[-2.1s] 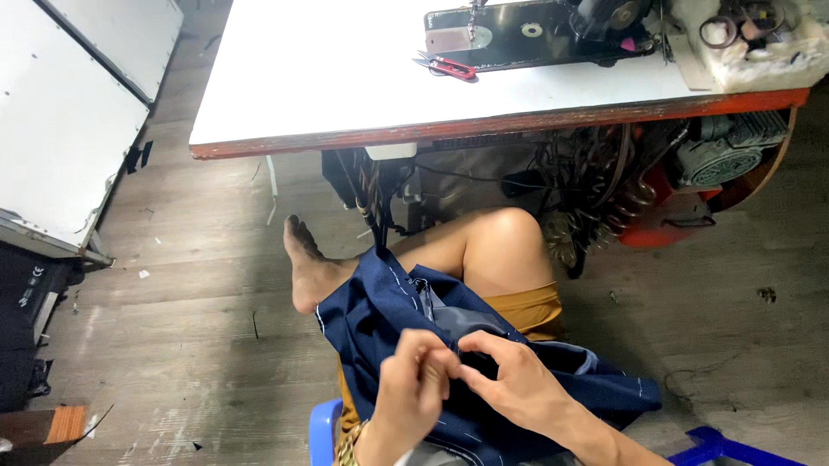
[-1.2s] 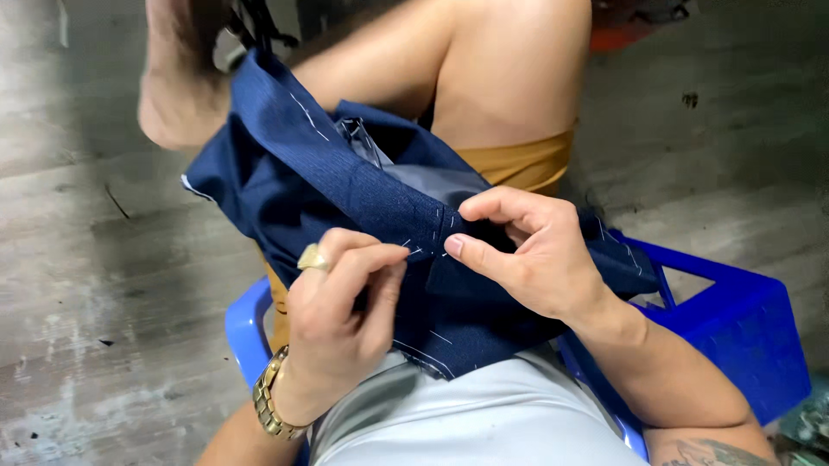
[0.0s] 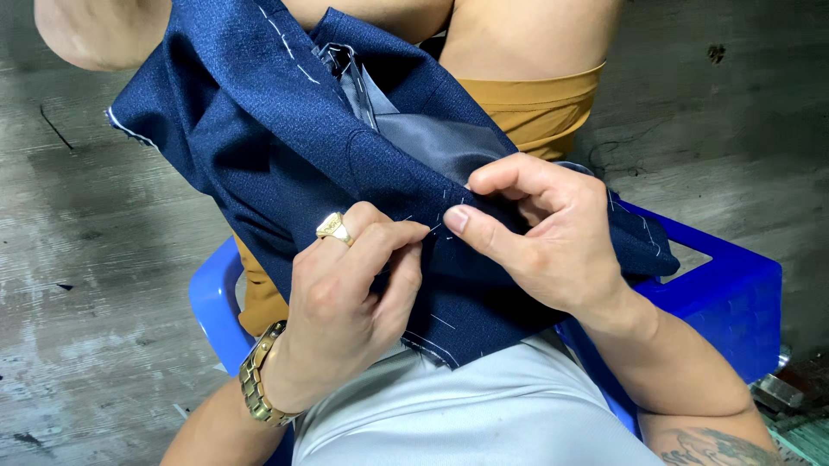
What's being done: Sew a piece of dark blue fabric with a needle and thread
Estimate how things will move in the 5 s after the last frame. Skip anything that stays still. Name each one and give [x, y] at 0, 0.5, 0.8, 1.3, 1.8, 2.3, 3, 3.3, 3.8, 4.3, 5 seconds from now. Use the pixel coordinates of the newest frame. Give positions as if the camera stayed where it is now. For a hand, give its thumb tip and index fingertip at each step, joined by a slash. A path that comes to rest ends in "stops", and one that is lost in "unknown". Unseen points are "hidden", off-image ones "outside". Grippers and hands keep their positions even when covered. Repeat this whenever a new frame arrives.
dark blue fabric garment: [369, 168] [366, 171] [369, 170] [367, 171] [367, 173] [368, 175] [369, 190] [369, 187] [367, 176] stops
sewing needle with thread: [434, 228] [428, 235] [432, 231] [430, 230] [434, 239] [417, 239] [422, 238] [424, 238] [427, 237] stops
left hand: [412, 235]/[422, 235] [405, 243]/[417, 243] [412, 240]/[422, 240] [410, 240]/[420, 240] [412, 242]/[422, 247] [393, 238]/[393, 244] [136, 336]/[158, 287] [195, 224]/[169, 223] [407, 247]/[414, 245] [406, 245]/[414, 243] [414, 247]/[421, 251]
right hand: [453, 220]/[470, 192] [453, 233]/[466, 193] [454, 233]/[467, 196] [451, 234]/[465, 202] [449, 237]/[463, 205] [446, 248]/[455, 206] [421, 250]/[430, 231] [430, 249]/[434, 222] [450, 235]/[462, 205] [447, 237]/[460, 207] [440, 241]/[455, 206]

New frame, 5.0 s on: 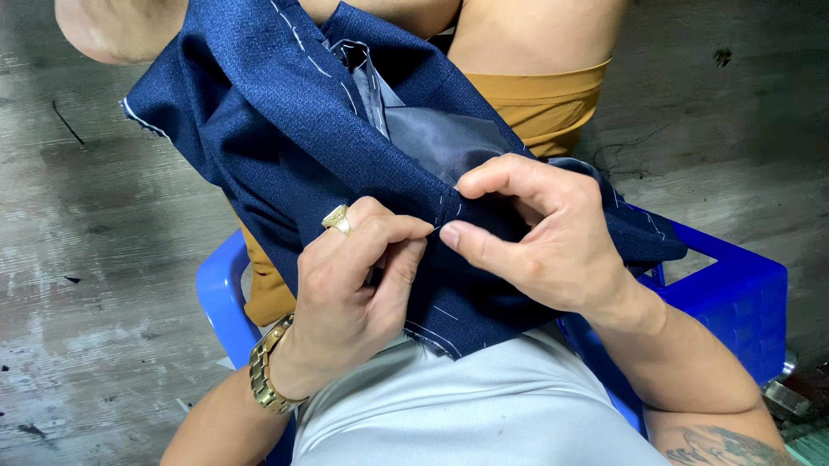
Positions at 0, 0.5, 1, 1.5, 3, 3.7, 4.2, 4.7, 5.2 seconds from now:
dark blue fabric garment: [376, 168] [376, 170] [377, 174] [379, 180] [378, 166] [378, 171] [380, 181] [364, 188] [375, 181]
left hand: [421, 234]/[428, 238] [421, 236]/[427, 242] [391, 229]/[401, 236] [375, 270]/[383, 267] [413, 226]/[423, 228] [416, 229]/[424, 240] [410, 239]/[430, 231] [434, 260]/[434, 251] [408, 270]/[440, 275]
right hand: [447, 231]/[461, 196] [450, 231]/[460, 202] [448, 239]/[458, 202] [435, 250]/[444, 215] [453, 224]/[466, 195] [448, 233]/[461, 205] [444, 242]/[454, 210] [437, 240]/[436, 224] [438, 232]/[422, 216]

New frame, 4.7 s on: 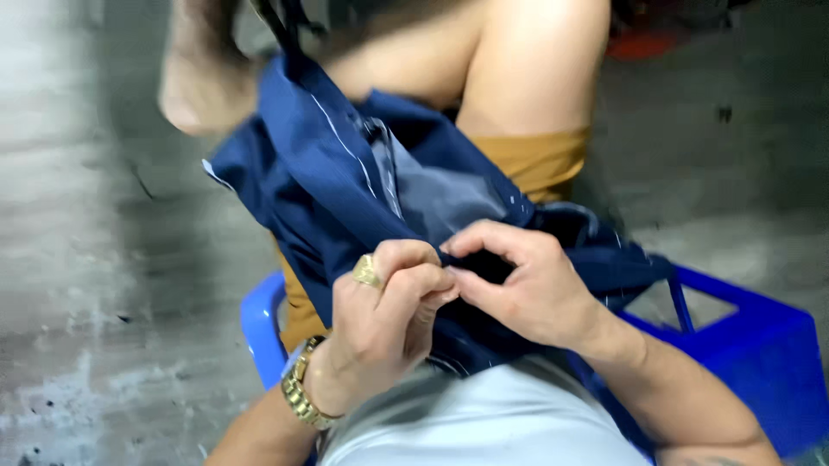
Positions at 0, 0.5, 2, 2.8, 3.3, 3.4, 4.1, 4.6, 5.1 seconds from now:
dark blue fabric garment: [389, 230] [398, 225] [443, 309] [424, 247] [420, 245] [419, 244] [416, 245] stops
sewing needle with thread: hidden hidden hidden [435, 262] [462, 261] [462, 261] [463, 264] [462, 268] [464, 273]
left hand: [443, 283]/[444, 276] [423, 293]/[449, 296] [359, 236]/[362, 217] [408, 267]/[412, 267] [436, 286]/[456, 268] [435, 286]/[455, 267] [434, 282]/[456, 269] [435, 286]/[458, 272] [436, 281]/[456, 280]
right hand: [449, 274]/[448, 260] [451, 268]/[438, 254] [482, 301]/[472, 240] [478, 251]/[483, 223] [480, 252]/[489, 234] [480, 251]/[488, 233] [479, 257]/[485, 236] [477, 261]/[484, 240] [473, 265]/[480, 247]

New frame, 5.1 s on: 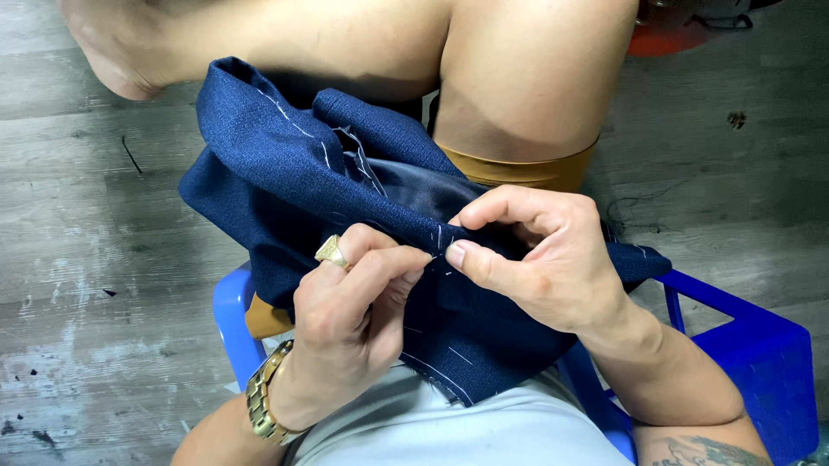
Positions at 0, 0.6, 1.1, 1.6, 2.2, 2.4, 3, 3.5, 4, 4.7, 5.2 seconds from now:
left hand: [406, 262]/[426, 263] [440, 268]/[446, 246] [27, 269]/[61, 274] [406, 267]/[415, 263] [414, 263]/[421, 261] [413, 264]/[423, 262] [412, 265]/[413, 264] [408, 297]/[436, 298] [151, 207]/[137, 206] [113, 316]/[95, 314] [244, 283]/[239, 268]
right hand: [448, 250]/[457, 232] [451, 264]/[463, 233] [445, 261]/[454, 249] [450, 254]/[460, 236] [450, 256]/[460, 239] [450, 255]/[461, 240] [451, 259]/[462, 239] [447, 272]/[443, 255] [448, 249]/[456, 233] [457, 242]/[467, 232] [450, 241]/[455, 231]

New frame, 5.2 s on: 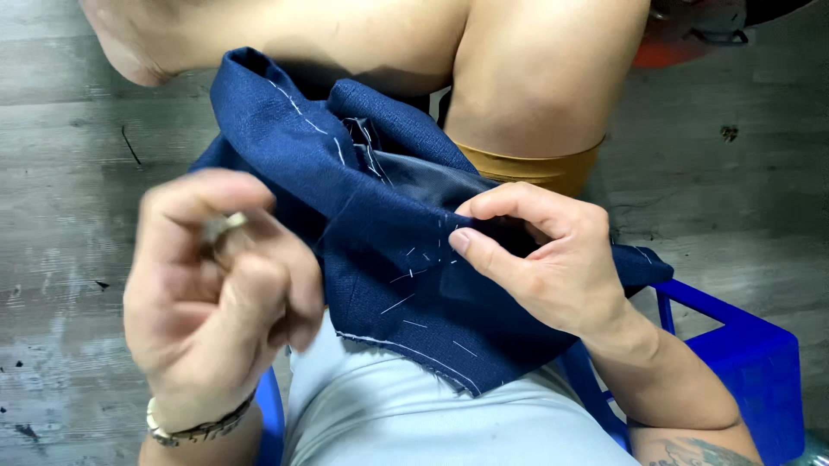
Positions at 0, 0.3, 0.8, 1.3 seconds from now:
dark blue fabric garment: [399, 225] [394, 228] [395, 240] [377, 465]
left hand: [261, 261]/[255, 247] [14, 373]/[61, 400] [52, 253]/[97, 243] unknown
right hand: [457, 233]/[463, 224] [447, 234]/[458, 233] [443, 206]/[447, 200] [251, 320]/[240, 327]

